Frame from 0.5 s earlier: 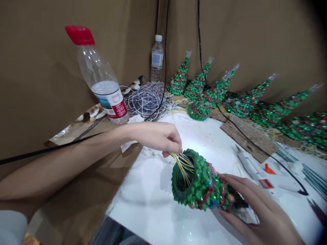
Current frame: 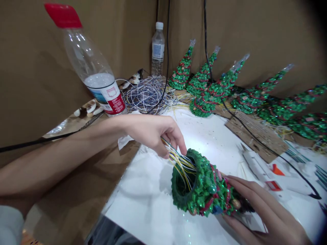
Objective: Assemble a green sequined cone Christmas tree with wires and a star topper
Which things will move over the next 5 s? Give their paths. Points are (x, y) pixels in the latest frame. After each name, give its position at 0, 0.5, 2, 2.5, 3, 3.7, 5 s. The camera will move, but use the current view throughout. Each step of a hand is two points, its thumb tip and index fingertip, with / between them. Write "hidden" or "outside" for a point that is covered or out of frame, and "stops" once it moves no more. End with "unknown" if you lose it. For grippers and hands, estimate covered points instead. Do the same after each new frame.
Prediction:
left hand: (169, 158)/(186, 158) (173, 160)/(188, 158) (167, 165)/(189, 158) (169, 159)/(189, 159) (168, 160)/(190, 160) (171, 159)/(191, 159) (173, 159)/(193, 159)

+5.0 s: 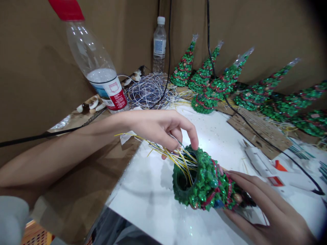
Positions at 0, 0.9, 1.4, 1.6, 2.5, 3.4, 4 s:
left hand: (175, 152)/(195, 153) (172, 156)/(197, 153) stops

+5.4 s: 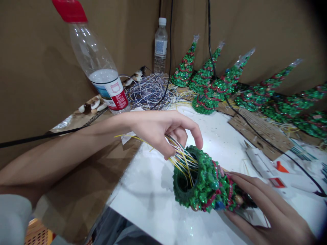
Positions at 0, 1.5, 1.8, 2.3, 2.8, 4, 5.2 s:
green sequined cone Christmas tree: (208, 184) (209, 185) (210, 184) (216, 181) (216, 176) (208, 173) hidden
bundle of yellow, white and green wires: (179, 156) (183, 157) (187, 159) (190, 152) (188, 150) (174, 149) hidden
left hand: (174, 156)/(200, 151) (170, 152)/(196, 153) (177, 155)/(187, 158) (197, 167)/(187, 165) (196, 155)/(190, 162) (177, 179)/(183, 153) unknown
right hand: (229, 203)/(227, 175) (228, 202)/(226, 176) (230, 204)/(229, 176) (230, 206)/(230, 175) (235, 205)/(234, 175) (235, 210)/(233, 181) outside

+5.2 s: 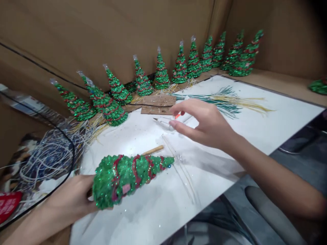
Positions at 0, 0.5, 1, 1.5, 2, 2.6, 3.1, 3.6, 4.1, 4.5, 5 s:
green sequined cone Christmas tree: hidden hidden hidden (133, 186) (134, 173) (131, 171) stops
thin yellow and white wire pair: (183, 170) (183, 170) (196, 181) (191, 165) (179, 176) (172, 168) (167, 164) (169, 174) (168, 175) (168, 171) (165, 166)
bundle of yellow, white and green wires: hidden hidden hidden (85, 208) (84, 219) stops
right hand: (173, 123)/(171, 116) (191, 154)/(193, 149) (180, 164)/(182, 170) (191, 163)/(184, 168) (186, 176)/(184, 181) (178, 167)/(182, 178) (174, 163)/(179, 176) (179, 175)/(177, 181) (179, 177)/(177, 183) (178, 171)/(176, 177) (171, 165)/(171, 166)

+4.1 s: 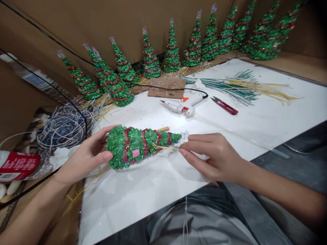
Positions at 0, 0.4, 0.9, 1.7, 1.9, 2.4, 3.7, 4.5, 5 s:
thin yellow and white wire pair: (175, 148) (175, 144) (172, 140) (166, 140) (164, 139) (163, 136) (160, 139) (168, 139) (168, 142)
bundle of yellow, white and green wires: (94, 178) (94, 178) (94, 178) (98, 158) (96, 159) (89, 179) (73, 188) (67, 202) (67, 202)
left hand: (115, 153)/(121, 127) (116, 154)/(122, 127) (116, 153)/(108, 143) (115, 152)/(108, 165) (115, 152)/(111, 166) (111, 156)/(121, 165) (118, 163)/(128, 161) (122, 164)/(135, 160) (124, 164)/(133, 163)
right hand: (185, 151)/(182, 158) (185, 147)/(181, 153) (178, 141)/(177, 142) (166, 143)/(164, 145) (168, 143)/(165, 144) (163, 138)/(161, 141) (161, 141)/(158, 144) (176, 138)/(172, 143) (180, 139)/(177, 146)

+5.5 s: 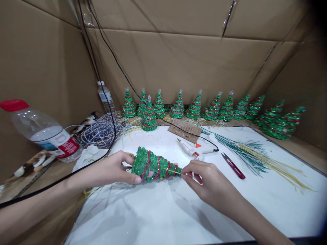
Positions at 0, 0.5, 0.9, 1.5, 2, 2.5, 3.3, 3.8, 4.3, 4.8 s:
green sequined cone Christmas tree: (153, 167) (153, 166) (152, 166) (151, 166) (149, 165) (149, 165) (148, 164) (148, 164) (148, 164) (146, 162)
thin yellow and white wire pair: (180, 173) (180, 170) (177, 169) (168, 170) (165, 169) hidden hidden hidden hidden hidden
bundle of yellow, white and green wires: (102, 186) (106, 187) (111, 183) (114, 180) (114, 177) (113, 179) (113, 179) (113, 179) (107, 181) (107, 179)
left hand: (142, 180)/(139, 179) (136, 178)/(128, 179) (141, 161)/(129, 174) (142, 160)/(127, 171) (138, 153)/(128, 170) (139, 157)/(124, 172) (137, 159)/(123, 170) (139, 161)/(123, 171) (137, 159)/(130, 170) (139, 154)/(130, 168)
right hand: (187, 176)/(182, 179) (189, 172)/(186, 174) (189, 171)/(185, 175) (173, 171)/(168, 174) (170, 172)/(168, 177) (167, 170)/(169, 177) (168, 171)/(167, 175) (163, 168)/(162, 160) (161, 170)/(160, 159) (159, 169)/(162, 160)

